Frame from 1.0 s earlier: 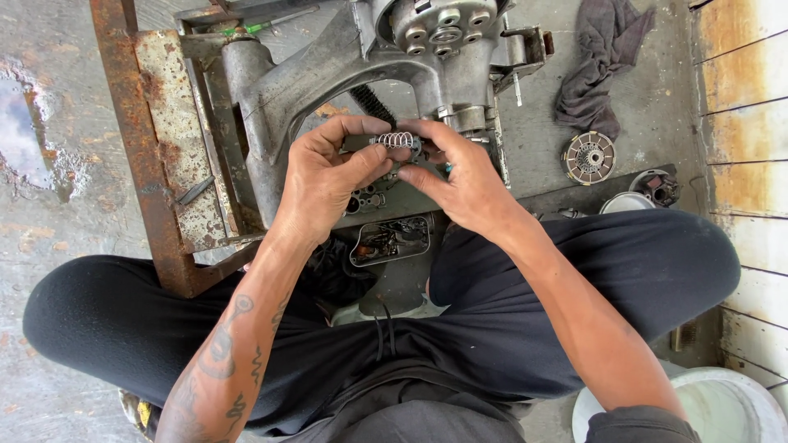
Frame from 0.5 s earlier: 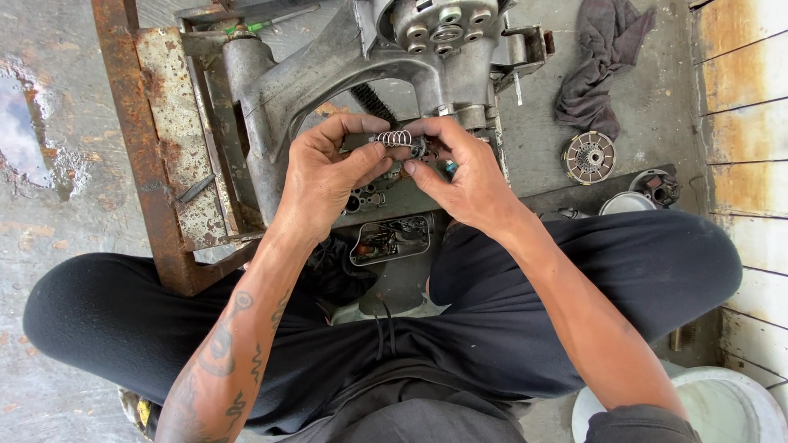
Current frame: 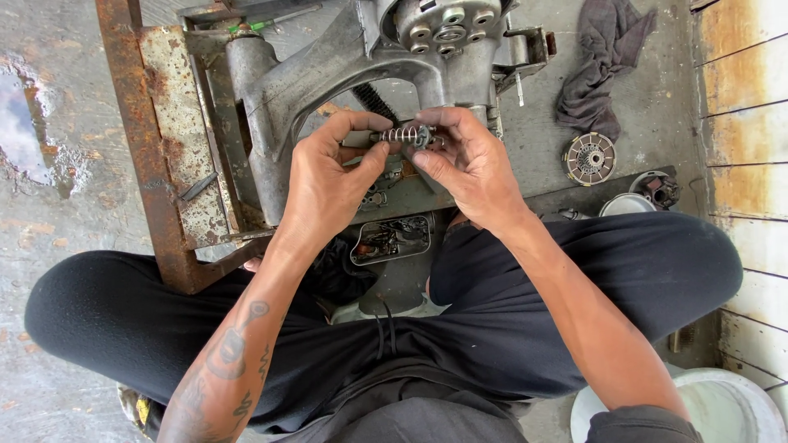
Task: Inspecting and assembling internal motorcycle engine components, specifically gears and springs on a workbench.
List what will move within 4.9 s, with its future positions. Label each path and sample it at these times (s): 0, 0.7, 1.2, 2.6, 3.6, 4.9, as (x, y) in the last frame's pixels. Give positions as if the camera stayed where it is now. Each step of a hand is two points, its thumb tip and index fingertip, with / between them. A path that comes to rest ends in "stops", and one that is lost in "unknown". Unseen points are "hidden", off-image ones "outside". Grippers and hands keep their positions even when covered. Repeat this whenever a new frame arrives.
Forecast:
left hand: (381, 149)/(386, 125) (380, 151)/(384, 128) (382, 153)/(386, 132) (383, 152)/(386, 130) (383, 158)/(395, 126) (391, 158)/(397, 141)
right hand: (412, 156)/(418, 115) (410, 153)/(412, 113) (415, 156)/(417, 122) (420, 152)/(421, 127) (419, 145)/(414, 128) (410, 156)/(403, 139)

